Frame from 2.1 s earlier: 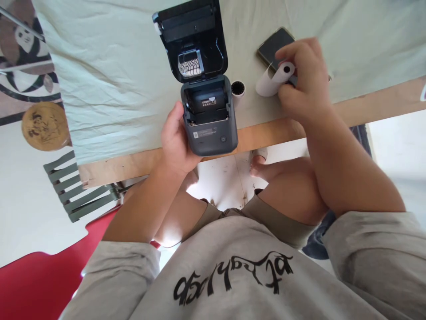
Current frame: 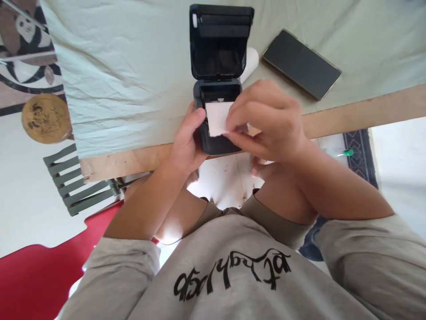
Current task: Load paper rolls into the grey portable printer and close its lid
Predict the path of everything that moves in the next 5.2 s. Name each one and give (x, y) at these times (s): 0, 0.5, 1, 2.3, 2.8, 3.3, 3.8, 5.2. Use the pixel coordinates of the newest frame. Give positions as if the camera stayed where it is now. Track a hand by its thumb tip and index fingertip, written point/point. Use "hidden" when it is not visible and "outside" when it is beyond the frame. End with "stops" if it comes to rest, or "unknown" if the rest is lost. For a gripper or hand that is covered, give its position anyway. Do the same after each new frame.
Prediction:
grey portable printer: (218, 105) (222, 112) (219, 116) (224, 115) (230, 110) (225, 105) (211, 100) (190, 96)
thin paper roll with wide black core: (250, 62) (250, 62) (250, 62) (250, 62) (250, 62) (250, 62) (250, 62) (230, 101)
thick paper roll with narrow core: (220, 117) (225, 124) (222, 145) (224, 138) (232, 124) (276, 83) (285, 70) (276, 68)
left hand: (206, 106)/(213, 102) (222, 125)/(211, 99) (210, 114)/(211, 96) (195, 99)/(219, 103) (214, 108)/(222, 101) (201, 103)/(218, 106) (185, 97)/(206, 98) (164, 104)/(184, 102)
right hand: (228, 128)/(232, 132) (282, 66)/(286, 13) (225, 123)/(229, 74) (233, 125)/(242, 72) (241, 109)/(234, 107) (280, 97)/(279, 65) (271, 90)/(278, 67) (244, 115)/(225, 93)

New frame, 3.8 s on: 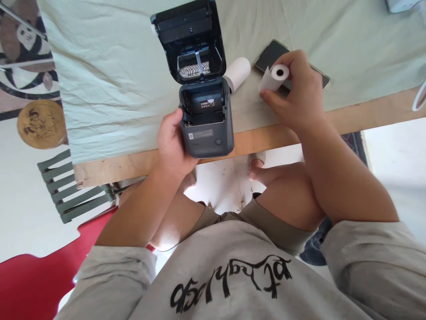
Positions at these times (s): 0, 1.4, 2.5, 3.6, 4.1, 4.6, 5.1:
grey portable printer: (204, 107) (184, 103) (219, 114) (217, 120) (214, 126) (214, 123) (213, 122)
thin paper roll with wide black core: (236, 74) (224, 108) (229, 106) (220, 138) (215, 152) (216, 143) (214, 141)
thick paper roll with narrow core: (274, 78) (265, 77) stops
left hand: (178, 104)/(199, 105) (158, 111)/(177, 109) (204, 111)/(211, 104) (219, 133)/(205, 98) (211, 125)/(209, 109) (189, 106)/(206, 104) (185, 106)/(210, 108)
right hand: (263, 96)/(269, 75) (238, 120)/(219, 99) (244, 116)/(231, 108) (248, 91)/(247, 61) (220, 138)/(220, 89) (222, 122)/(224, 83) (221, 133)/(224, 80)

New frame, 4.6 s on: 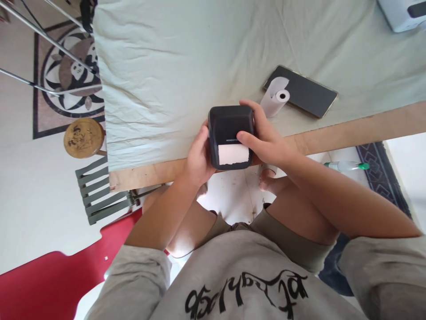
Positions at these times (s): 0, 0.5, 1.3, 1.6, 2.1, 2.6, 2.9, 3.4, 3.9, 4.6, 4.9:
grey portable printer: (230, 136) (229, 135) (238, 131) (237, 130) (236, 126) (233, 125) stops
thin paper roll with wide black core: (233, 154) (230, 152) (238, 140) (239, 143) (291, 109) (378, 63) (365, 72) (360, 80) stops
thick paper roll with narrow core: (276, 98) (276, 98) (276, 98) (276, 98) (276, 98) (276, 98) (276, 98) (267, 98) (281, 92) (278, 107) (289, 91)
left hand: (210, 123)/(224, 120) (206, 122)/(227, 124) (220, 125)/(231, 128) (226, 128)/(234, 125) (216, 124)/(229, 129) (214, 123)/(228, 123) (214, 122)/(229, 124) (214, 124)/(230, 127) (215, 126)/(228, 129) (211, 125)/(229, 127) (210, 124)/(227, 127)
right hand: (238, 136)/(240, 102) (237, 145)/(239, 100) (267, 103)/(270, 96) (251, 132)/(242, 127) (302, 111)/(296, 97) (350, 74)/(362, 65) (353, 90)/(383, 52) (264, 113)/(263, 82) (282, 101)/(287, 73) (275, 101)/(272, 95) (285, 92)/(290, 70)

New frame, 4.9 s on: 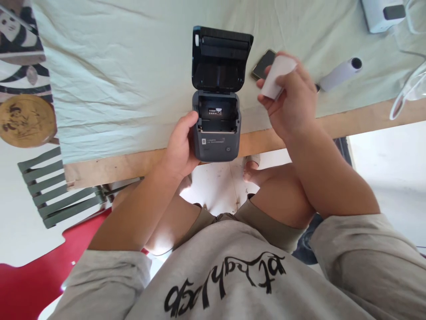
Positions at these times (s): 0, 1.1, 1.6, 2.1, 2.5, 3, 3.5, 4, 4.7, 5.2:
grey portable printer: (217, 114) (216, 111) (222, 121) (217, 130) (219, 126) (218, 123) (215, 122) (227, 113) (224, 116) (220, 115)
thick paper roll with narrow core: (278, 77) (215, 130) (224, 134) (217, 159) (220, 153) (220, 145) (214, 146) (230, 128) (253, 122) (272, 94)
left hand: (192, 109)/(212, 114) (210, 127)/(209, 115) (220, 137)/(214, 115) (212, 126)/(213, 115) (212, 119)/(215, 114) (188, 107)/(211, 110) (187, 102)/(211, 112) (211, 117)/(217, 109) (211, 115)/(218, 114) (202, 112)/(216, 114)
right hand: (273, 80)/(279, 56) (215, 146)/(220, 146) (277, 80)/(278, 42) (223, 150)/(221, 98) (227, 141)/(225, 94) (231, 131)/(227, 89) (230, 141)/(225, 92) (256, 97)/(265, 106) (257, 127)/(263, 102) (254, 107)/(263, 95)

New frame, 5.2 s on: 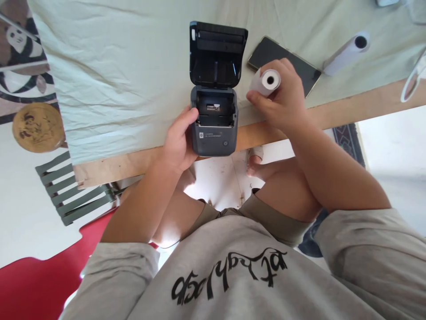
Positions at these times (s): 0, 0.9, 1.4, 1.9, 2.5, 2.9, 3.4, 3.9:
grey portable printer: (214, 108) (216, 109) (217, 111) (215, 108) (219, 108) (219, 119) (216, 120) (219, 122)
thin paper roll with wide black core: (346, 54) (344, 52) (225, 98) (217, 104) (221, 126) (222, 141) (218, 144) (223, 141)
thick paper roll with narrow core: (266, 84) (256, 87) stops
left hand: (196, 107)/(210, 108) (198, 108)/(208, 111) (203, 109)/(210, 105) (204, 107)/(211, 105) (219, 132)/(210, 105) (220, 132)/(209, 103) (215, 122)/(210, 102) (197, 104)/(211, 108)
right hand: (249, 98)/(258, 85) (301, 72)/(298, 58) (241, 118)/(223, 78) (231, 110)/(228, 108) (259, 87)/(262, 36) (234, 108)/(225, 83) (224, 127)/(213, 99) (229, 126)/(218, 98)

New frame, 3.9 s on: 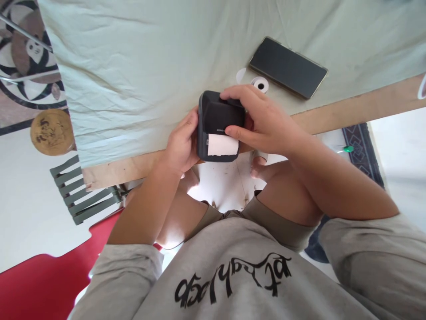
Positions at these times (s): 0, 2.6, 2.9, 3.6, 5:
grey portable printer: (220, 125) (220, 116) stops
thin paper roll with wide black core: (223, 145) (363, 50) (356, 58) stops
thick paper roll with narrow core: (258, 86) (258, 86) (258, 86) (271, 69) hidden
right hand: (230, 129)/(219, 101) (340, 70)/(385, 28) (326, 68)/(348, 8) (265, 79)/(284, 35) unknown

